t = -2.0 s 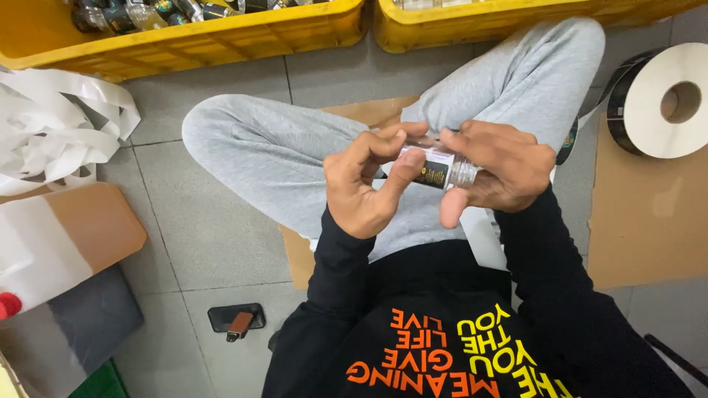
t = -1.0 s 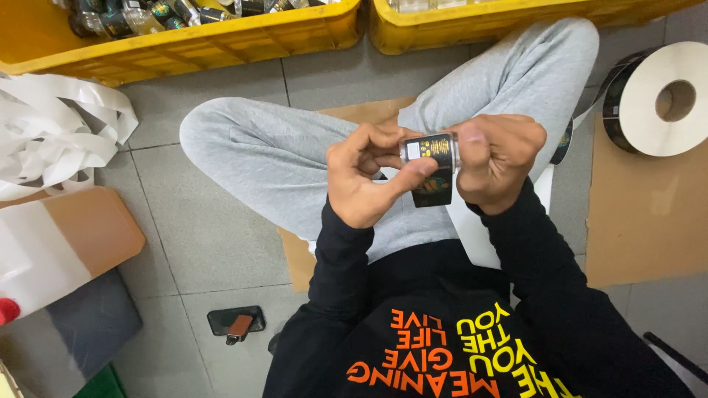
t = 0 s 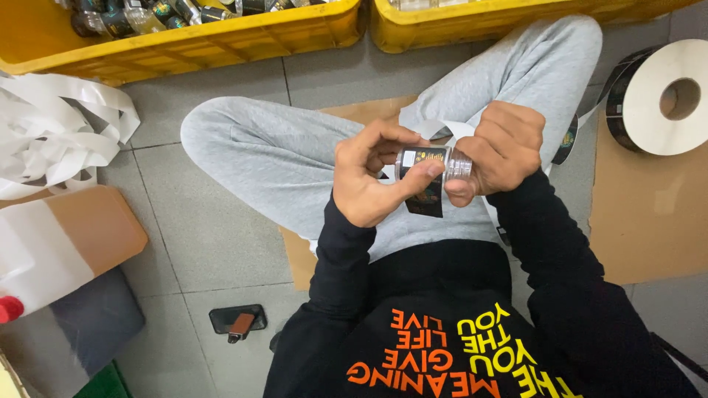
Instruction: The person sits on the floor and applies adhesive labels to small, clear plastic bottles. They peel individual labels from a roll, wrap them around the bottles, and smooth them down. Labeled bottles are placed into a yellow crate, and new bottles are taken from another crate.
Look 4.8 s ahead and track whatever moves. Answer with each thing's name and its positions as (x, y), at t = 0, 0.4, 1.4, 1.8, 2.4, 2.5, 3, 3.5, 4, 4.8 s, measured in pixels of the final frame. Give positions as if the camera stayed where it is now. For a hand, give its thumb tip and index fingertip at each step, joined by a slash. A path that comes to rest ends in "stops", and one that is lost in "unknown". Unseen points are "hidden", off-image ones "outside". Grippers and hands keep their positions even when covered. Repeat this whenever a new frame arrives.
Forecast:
small clear plastic bottle with black label: (433, 164) (434, 161) (439, 167) (454, 167) (436, 161) (435, 161) (426, 154) (415, 155) (414, 158) (421, 160)
left hand: (437, 170)/(416, 139) (434, 177)/(415, 138) (443, 190)/(427, 144) (433, 176)/(433, 150) (432, 169)/(421, 150) (439, 176)/(421, 147) (425, 158)/(415, 142) (418, 156)/(408, 142) (424, 168)/(415, 133) (427, 176)/(426, 143)
right hand: (441, 192)/(463, 147) (447, 180)/(460, 155) (456, 192)/(463, 156) (481, 186)/(468, 154) (451, 175)/(458, 153) (447, 166)/(460, 154) (443, 132)/(461, 153) (433, 119)/(463, 156) (432, 111)/(468, 158) (443, 138)/(456, 149)

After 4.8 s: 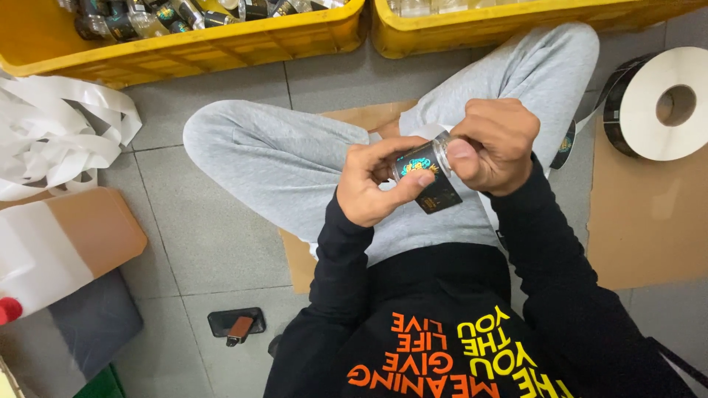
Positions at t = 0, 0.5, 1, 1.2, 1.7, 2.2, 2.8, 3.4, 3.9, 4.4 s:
left hand: (427, 177)/(427, 145) (427, 172)/(425, 142) (421, 161)/(423, 141) (428, 159)/(428, 142) (428, 167)/(429, 136) (427, 166)/(427, 141) (411, 149)/(425, 137) (436, 162)/(429, 131) (422, 165)/(422, 138) (432, 176)/(426, 135)
right hand: (444, 139)/(456, 151) (446, 131)/(457, 152) (445, 124)/(460, 150) (435, 131)/(459, 148) (443, 125)/(462, 148) (443, 114)/(466, 152) (439, 144)/(446, 131) (437, 138)/(447, 142) (441, 124)/(458, 146) (440, 116)/(461, 152)

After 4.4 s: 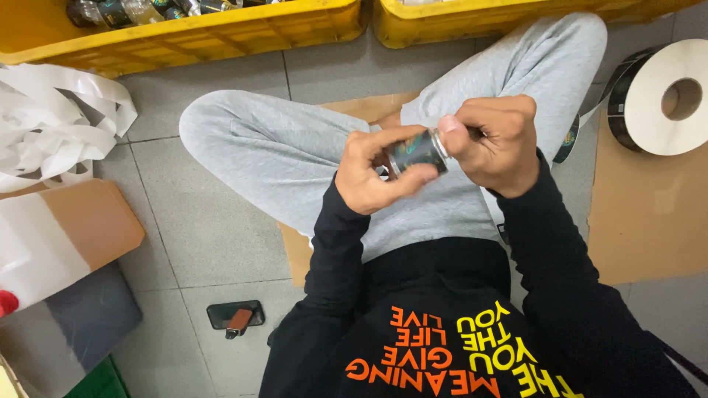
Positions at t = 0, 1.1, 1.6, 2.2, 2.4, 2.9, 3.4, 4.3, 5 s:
small clear plastic bottle with black label: (416, 154) (420, 144) (416, 140) (407, 152) (410, 147) (412, 152) (417, 147) (417, 143) (425, 140)
left hand: (435, 171)/(429, 130) (401, 144)/(419, 118) (411, 132)/(419, 121) (429, 151)/(425, 126) (439, 166)/(427, 123) (431, 175)/(428, 128) (430, 168)/(420, 124) (421, 158)/(411, 122) (415, 144)/(422, 127)
right hand: (444, 110)/(465, 147) (450, 98)/(461, 143) (432, 130)/(448, 125) (430, 138)/(448, 147) (443, 124)/(457, 148) (441, 127)/(456, 151) (435, 152)/(438, 108) (412, 181)/(430, 108) (426, 147)/(427, 108)

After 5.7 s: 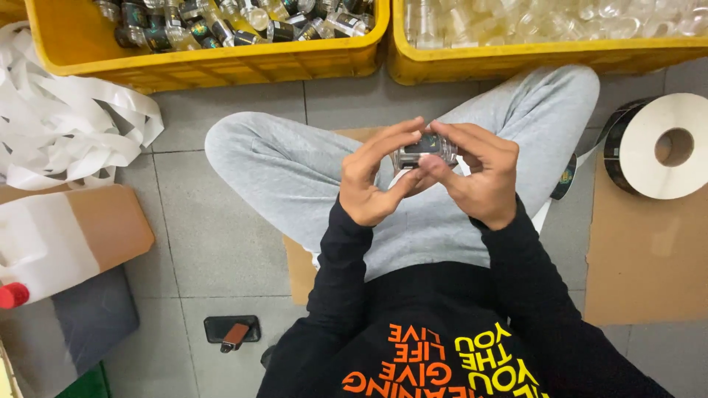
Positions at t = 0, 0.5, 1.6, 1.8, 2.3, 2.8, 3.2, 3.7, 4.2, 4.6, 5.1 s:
small clear plastic bottle with black label: (424, 153) (427, 150) (425, 139) (428, 139) (435, 143) (414, 135) (236, 9) hidden hidden hidden hidden
white backing strip with black labels: (456, 168) (456, 168) (456, 168) (456, 168) (456, 168) (456, 168) (436, 165) (445, 163) (452, 163) (462, 172) (463, 169)
left hand: (427, 170)/(420, 133) (428, 167)/(420, 140) (413, 150)/(405, 116) (415, 149)/(409, 113) (422, 168)/(417, 140) (403, 153)/(388, 118) (254, 6)/outside (348, 103)/(345, 96) (420, 148)/(416, 138) (412, 149)/(410, 139) (413, 149)/(409, 139)
right hand: (422, 159)/(435, 123) (442, 162)/(438, 114) (419, 156)/(430, 123) (426, 154)/(440, 112) (427, 161)/(448, 111) (430, 170)/(457, 104) (428, 166)/(424, 133) (435, 164)/(446, 131) (441, 177)/(448, 141) (461, 9)/outside (457, 2)/outside

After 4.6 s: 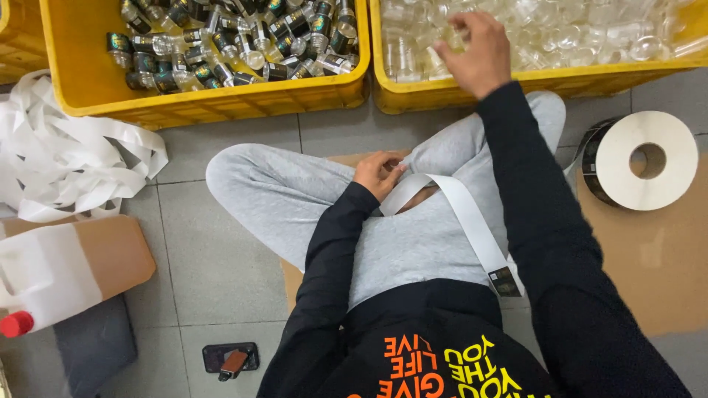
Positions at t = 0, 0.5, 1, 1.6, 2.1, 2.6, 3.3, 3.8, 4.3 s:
small clear plastic bottle: hidden hidden (499, 107) (486, 147) (469, 159) (469, 159) (469, 159) (469, 159) hidden
white backing strip with black labels: (449, 188) (450, 186) (455, 188) (455, 189) (454, 187) (417, 166) (360, 177) (414, 193) (436, 171)
black adhesive label: (503, 281) (503, 281) (503, 281) hidden hidden (462, 199) (361, 177) (385, 194) (384, 158)
left hand: (402, 168)/(400, 159) (403, 168)/(400, 159) (405, 170)/(403, 160) (410, 170)/(407, 161) (435, 178)/(431, 173) (332, 125)/(331, 125) (181, 164)/(176, 163) (380, 203)/(379, 148) (362, 165)/(367, 158)
right hand: (439, 43)/(450, 24) (437, 36)/(456, 27) (490, 113)/(501, 90) (466, 147)/(488, 126) (454, 183)/(477, 166) (443, 207)/(459, 169) (464, 200)/(468, 167) (465, 196)/(471, 167) (477, 200)/(493, 146)

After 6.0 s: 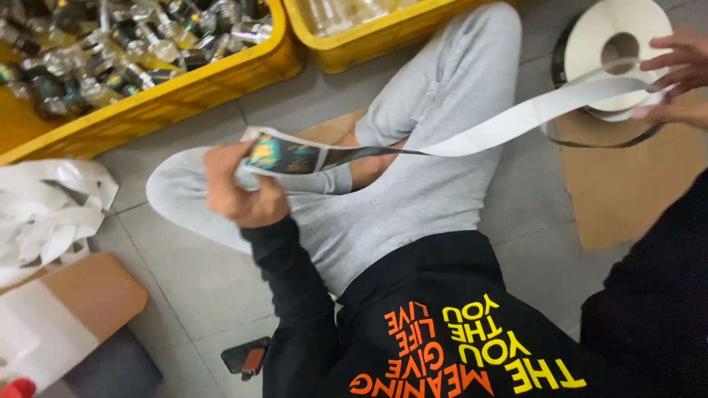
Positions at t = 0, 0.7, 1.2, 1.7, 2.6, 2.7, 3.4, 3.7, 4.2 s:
white backing strip with black labels: (426, 150) (364, 160) (345, 158) (367, 181) (378, 194) (378, 194) (330, 146) (311, 139) (373, 138)
large roll of labels: (616, 55) (574, 69) stops
black adhesive label: (283, 156) (349, 160) (334, 162) (352, 180) (361, 187) (362, 187) (391, 147) (420, 103) (415, 95)
left hand: (268, 154)/(254, 138) (307, 139)/(311, 153) (307, 125)/(301, 129) (333, 138)/(324, 134) (341, 140)/(336, 148) (338, 138)/(336, 147) (280, 127)/(281, 139) (244, 133)/(234, 142) (259, 155)/(221, 108)
right hand: (636, 116)/(659, 42) (357, 185)/(352, 156) (362, 164)/(356, 106) (345, 165)/(340, 144) (353, 163)/(350, 154) (354, 164)/(352, 155) (402, 140)/(413, 132) (472, 110)/(498, 82) (465, 86)/(474, 69)

